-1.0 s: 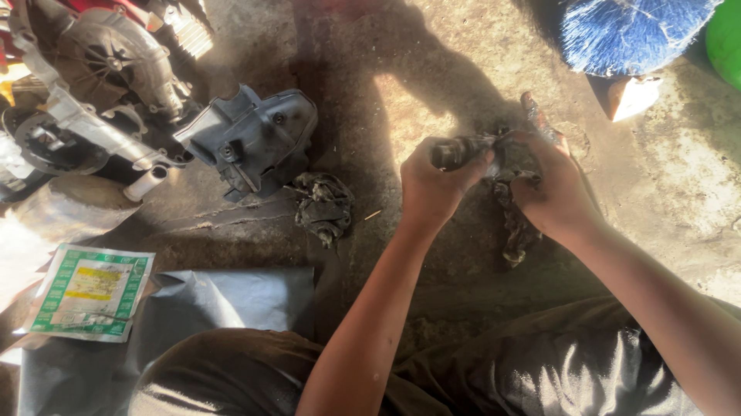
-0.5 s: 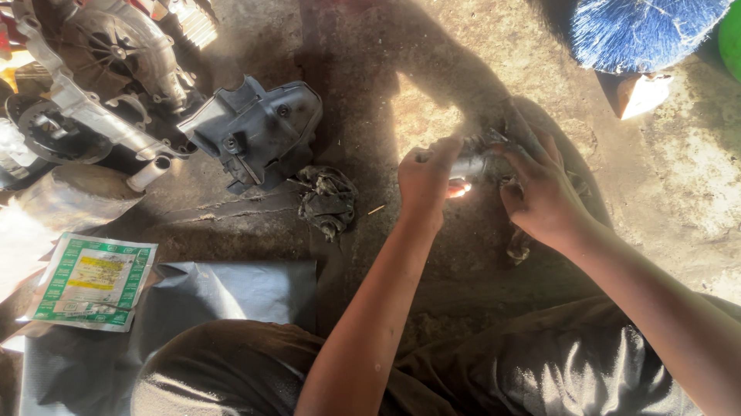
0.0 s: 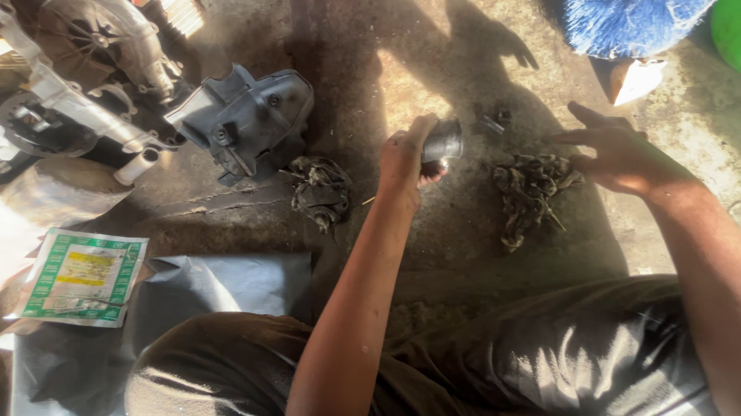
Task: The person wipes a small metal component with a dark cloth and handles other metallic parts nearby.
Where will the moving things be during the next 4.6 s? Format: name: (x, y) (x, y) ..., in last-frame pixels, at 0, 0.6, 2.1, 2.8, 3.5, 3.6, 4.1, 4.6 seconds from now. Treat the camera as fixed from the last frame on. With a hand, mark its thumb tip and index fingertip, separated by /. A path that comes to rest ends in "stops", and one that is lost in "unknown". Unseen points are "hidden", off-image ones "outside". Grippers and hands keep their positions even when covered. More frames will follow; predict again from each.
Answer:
small cylindrical metal component: (441, 142) (440, 146) (445, 146) (460, 142) (478, 152) (477, 154) (465, 155) (446, 140)
left hand: (434, 116)/(434, 139) (434, 118)/(432, 140) (438, 121)/(434, 142) (462, 146)/(449, 124) (479, 150)/(476, 132) (472, 143)/(473, 136) (447, 129)/(454, 156) (421, 118)/(436, 132)
right hand: (563, 162)/(538, 139) (561, 201)/(512, 175) (641, 70)/(550, 74) (536, 135)/(516, 124) (514, 161)/(500, 134) (511, 161)/(495, 130) (506, 176)/(471, 151) (519, 162)/(488, 151)

